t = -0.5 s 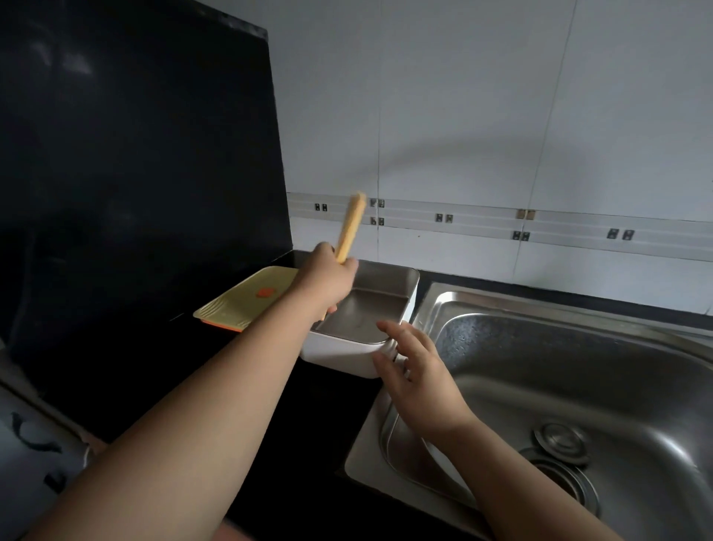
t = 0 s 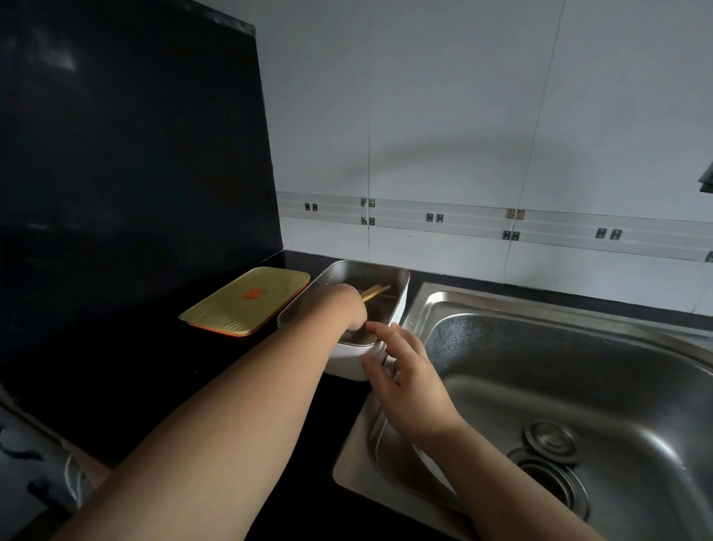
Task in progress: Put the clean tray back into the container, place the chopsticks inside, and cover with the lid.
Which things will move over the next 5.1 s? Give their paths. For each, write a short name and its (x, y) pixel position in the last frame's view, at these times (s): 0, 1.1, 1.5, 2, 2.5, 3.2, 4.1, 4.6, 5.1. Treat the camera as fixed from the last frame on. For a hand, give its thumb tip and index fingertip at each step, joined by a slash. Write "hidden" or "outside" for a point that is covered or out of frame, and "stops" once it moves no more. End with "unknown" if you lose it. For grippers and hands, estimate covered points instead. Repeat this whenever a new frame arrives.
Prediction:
bunch of wooden chopsticks: (363, 297) (363, 311) (362, 311) (348, 318) (348, 318) (348, 318) (348, 318) hidden hidden
yellow lid with orange valve: (247, 299) (247, 299) (247, 299) (246, 296) (247, 279) (282, 234) (341, 262) (337, 287) (342, 298)
left hand: (348, 317)/(340, 319) (362, 316)/(343, 315) (354, 310)/(342, 315) (265, 317)/(257, 296) (241, 278)/(242, 290) (270, 250)/(269, 235) (297, 274)/(311, 273) (298, 297)/(315, 296) (297, 303)/(298, 277)
right hand: (367, 357)/(364, 324) (370, 352)/(369, 320) (369, 351)/(363, 319) (370, 350)/(366, 321) (370, 350)/(366, 322) (410, 307)/(412, 288) (394, 263)/(379, 254) (384, 282)/(379, 283) (385, 302)/(380, 293)

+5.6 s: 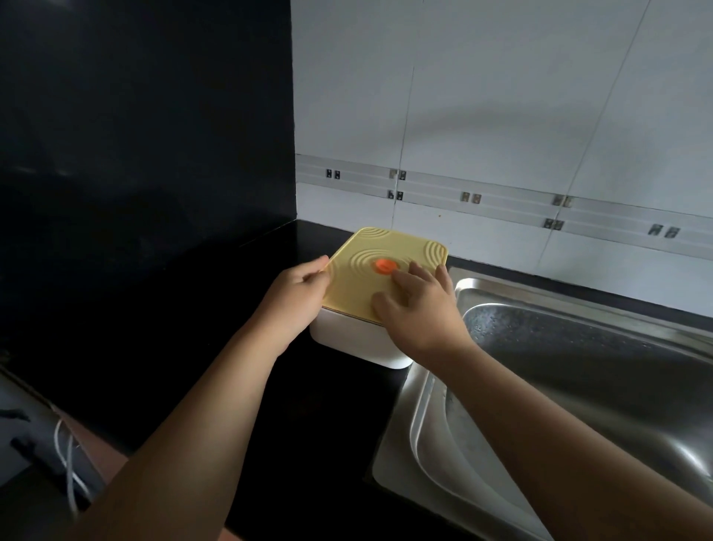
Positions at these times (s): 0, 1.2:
yellow lid with orange valve: (382, 274) (393, 253)
white rectangular steel-lined container: (361, 334) (397, 303)
left hand: (325, 272)/(329, 253) (363, 227)/(361, 211)
right hand: (379, 290)/(381, 274) (482, 282)/(478, 271)

